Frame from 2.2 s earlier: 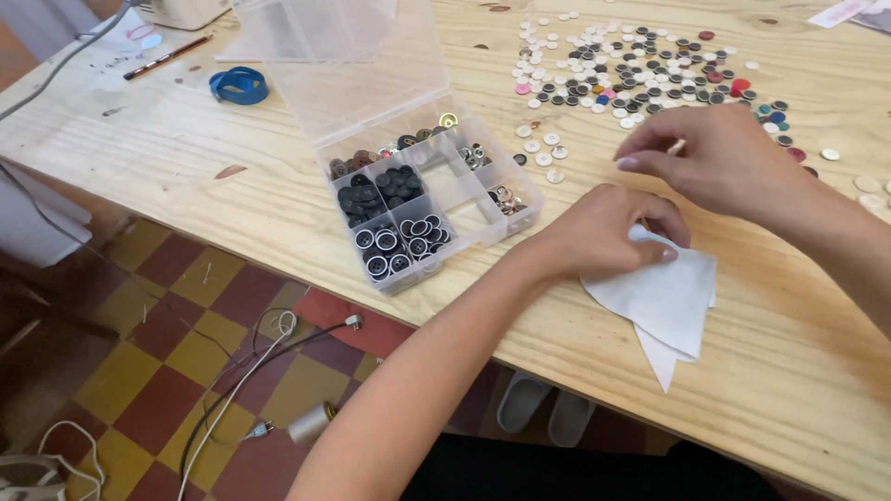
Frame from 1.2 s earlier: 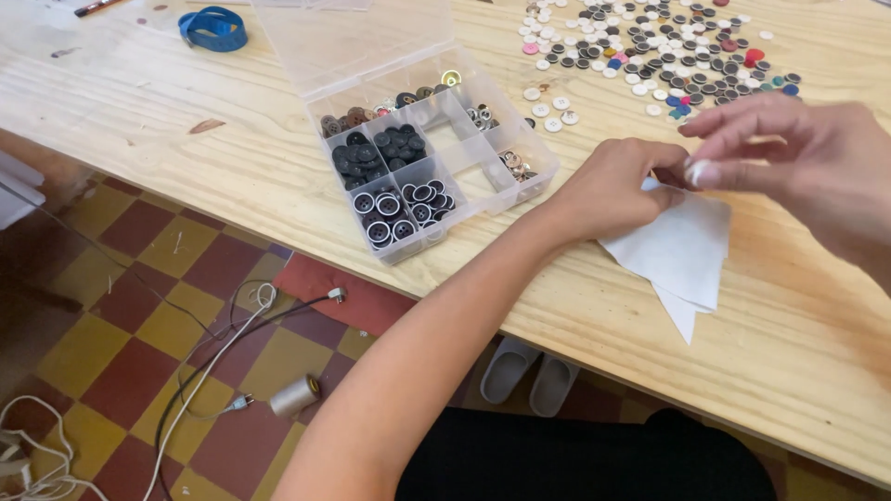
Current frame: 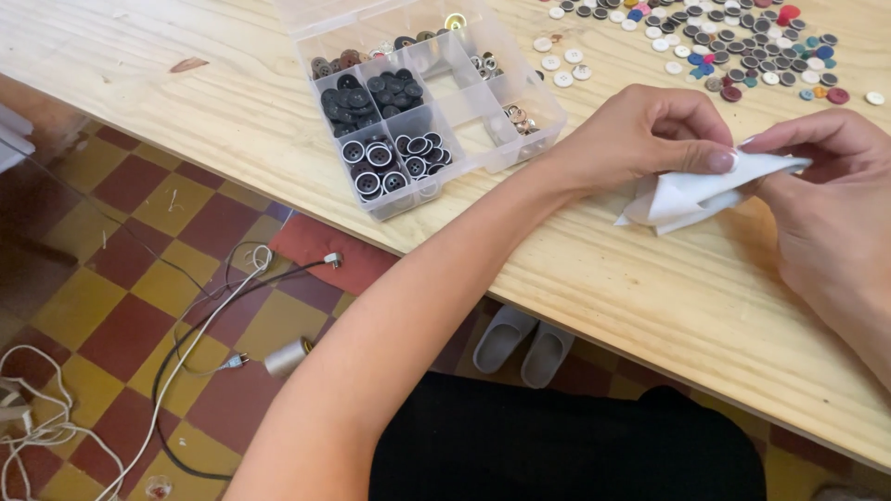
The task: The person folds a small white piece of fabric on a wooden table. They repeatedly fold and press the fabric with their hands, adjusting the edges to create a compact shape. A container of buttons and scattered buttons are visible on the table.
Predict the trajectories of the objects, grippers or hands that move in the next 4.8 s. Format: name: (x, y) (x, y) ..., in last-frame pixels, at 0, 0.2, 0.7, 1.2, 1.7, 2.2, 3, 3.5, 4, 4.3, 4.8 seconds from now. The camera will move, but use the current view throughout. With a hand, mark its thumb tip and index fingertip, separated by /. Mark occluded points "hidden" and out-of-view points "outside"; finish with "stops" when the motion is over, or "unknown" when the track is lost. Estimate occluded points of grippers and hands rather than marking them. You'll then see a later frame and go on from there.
white piece of fabric: (703, 188) (698, 189) (683, 185) (680, 186) (677, 187) (674, 186) (680, 170) (684, 160) (676, 167) (677, 160) (672, 161)
left hand: (734, 164)/(729, 155) (729, 189)/(717, 164) (700, 164)/(701, 170) (706, 156)/(693, 161) (704, 163)/(683, 160) (696, 149)/(688, 163) (683, 153)/(717, 147) (713, 145)/(671, 144) (709, 148)/(669, 149) (695, 132)/(679, 145) (697, 144)/(671, 146)
right hand: (730, 165)/(759, 146) (724, 163)/(748, 138) (718, 160)/(739, 133) (720, 151)/(741, 131) (714, 153)/(729, 130) (710, 154)/(725, 127) (752, 128)/(756, 117) (764, 124)/(771, 109) (739, 127)/(753, 116) (727, 129)/(737, 120) (728, 125)/(738, 118)

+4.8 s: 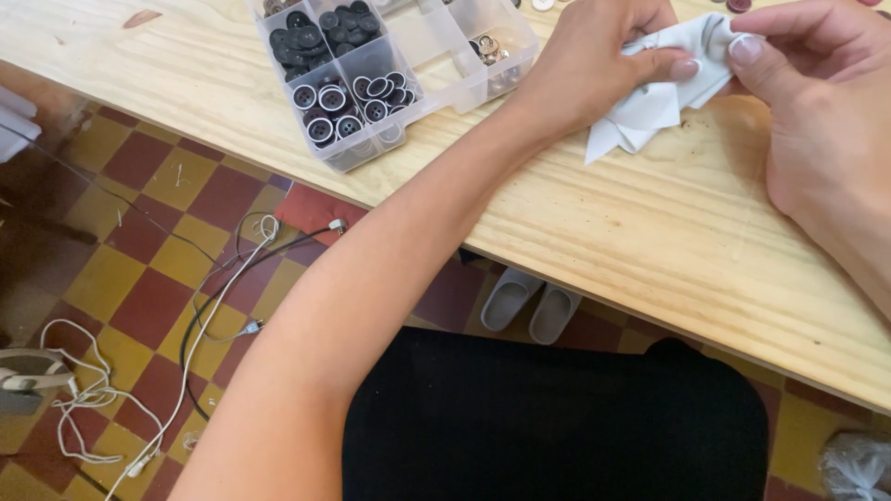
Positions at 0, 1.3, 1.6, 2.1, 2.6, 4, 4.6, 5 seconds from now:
left hand: (693, 61)/(663, 66) (680, 38)/(681, 22) (686, 47)/(669, 37) (667, 65)/(680, 45) (690, 65)/(680, 38) unknown
right hand: (730, 36)/(740, 25) (728, 49)/(730, 16) (707, 65)/(676, 20) (706, 58)/(703, 27) (703, 79)/(700, 30) (707, 50)/(729, 40) unknown

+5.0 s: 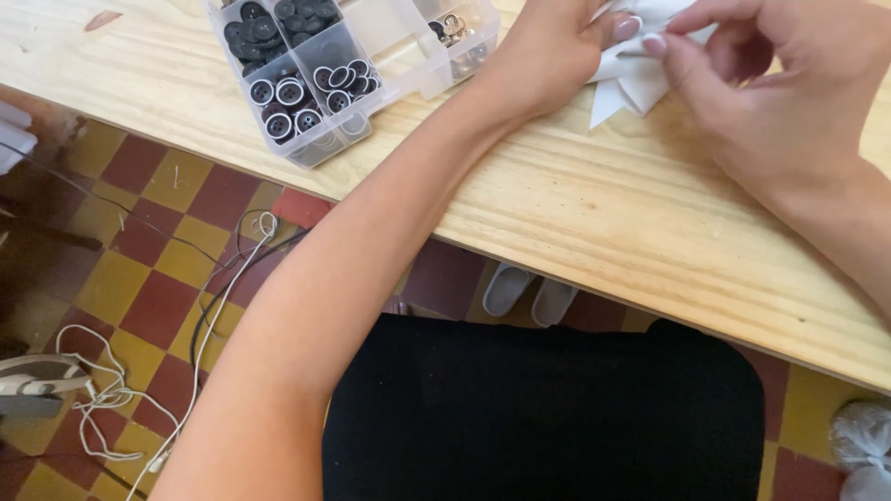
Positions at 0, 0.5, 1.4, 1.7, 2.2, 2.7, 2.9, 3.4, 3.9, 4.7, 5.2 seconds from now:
white piece of fabric: (635, 58) (641, 64) (655, 70) (651, 67) (657, 63) (649, 48) (653, 42) (657, 91) (641, 102) (655, 128) (642, 81)
left hand: (629, 18)/(623, 26) (633, 2)/(633, 27) (673, 19)/(665, 35) (656, 17)/(622, 30) (659, 9)/(658, 14) (651, 8)/(646, 17) (646, 15)/(638, 31) (681, 22)/(670, 31) (605, 47)/(656, 42) (636, 174)/(623, 160) (647, 128)/(627, 92)
right hand: (656, 28)/(677, 34) (682, 5)/(676, 20) (707, 16)/outside (693, 11)/outside (683, 9)/outside (664, 11)/outside outside outside/(753, 8) (669, 51)/(661, 44) (667, 113)/(654, 107) (657, 68)/(648, 66)

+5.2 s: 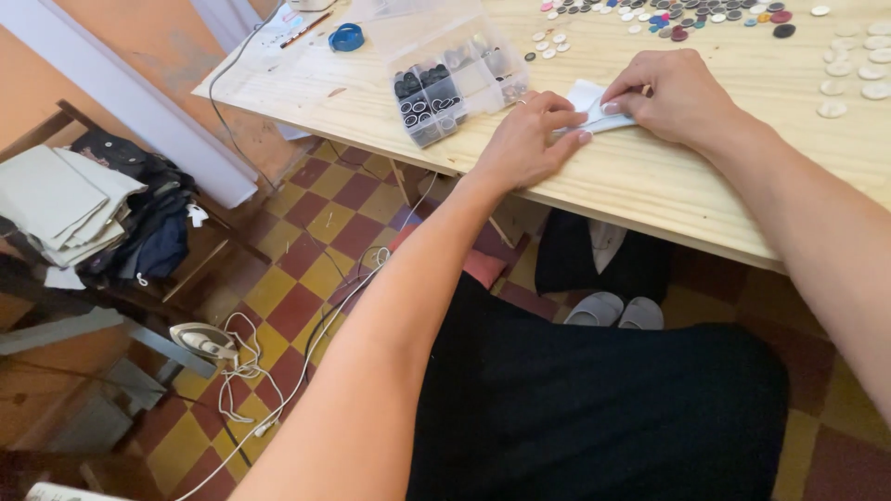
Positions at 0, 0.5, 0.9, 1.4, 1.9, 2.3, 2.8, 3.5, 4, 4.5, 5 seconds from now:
white piece of fabric: (594, 110) (591, 115) (571, 117) (543, 103) (529, 104) (534, 96) (539, 101) (544, 104) stops
left hand: (590, 134)/(586, 117) (584, 141)/(582, 121) (559, 144)/(562, 126) (536, 133)/(539, 110) (533, 138)/(535, 146) (539, 137)/(536, 148) (557, 146)/(540, 148) stops
right hand: (608, 104)/(603, 103) (601, 108)/(592, 104) (580, 110)/(570, 109) (558, 102)/(552, 100) (557, 125)/(549, 127) (559, 114)/(542, 107) (569, 119)/(553, 113) (566, 129)/(553, 126) (588, 122)/(559, 126) (575, 125)/(566, 126) (565, 120)/(558, 122)

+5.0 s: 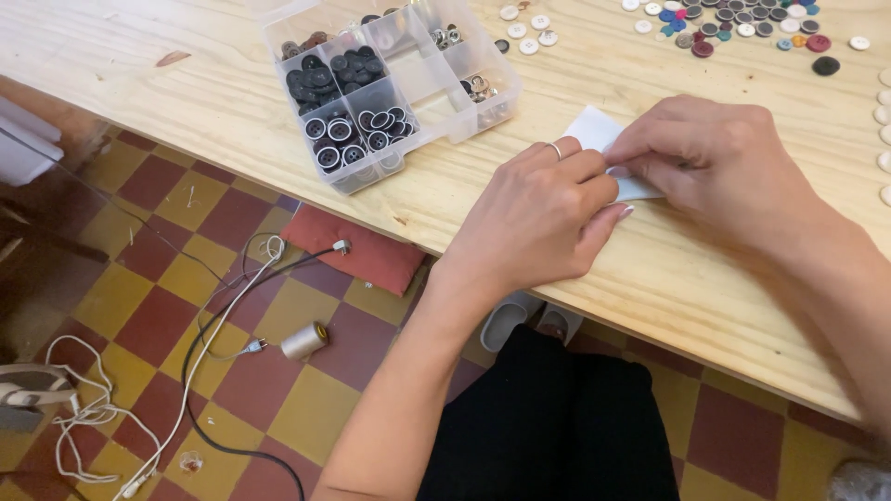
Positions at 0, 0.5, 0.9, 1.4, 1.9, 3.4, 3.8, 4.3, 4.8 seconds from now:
right hand: (619, 157)/(611, 160) (619, 165)/(611, 140) (614, 166)/(600, 167) (618, 157)/(617, 157) (616, 156)/(619, 151) (655, 151)/(626, 163) (617, 163)/(621, 134) (630, 159)/(609, 168) (622, 167)/(611, 165)

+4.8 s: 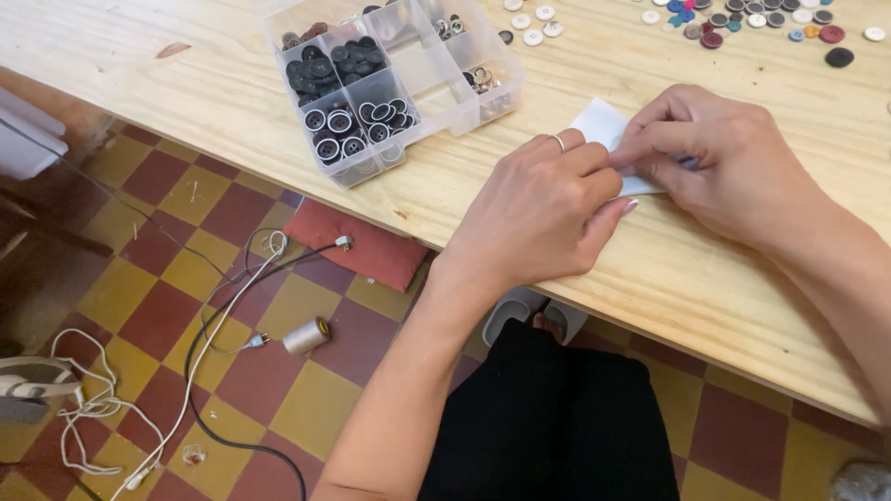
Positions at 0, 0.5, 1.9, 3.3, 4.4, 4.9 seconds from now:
right hand: (626, 161)/(614, 159) (625, 158)/(622, 155) (620, 156)/(611, 157) (653, 149)/(612, 150) (621, 156)/(612, 159) (629, 155)/(616, 147)

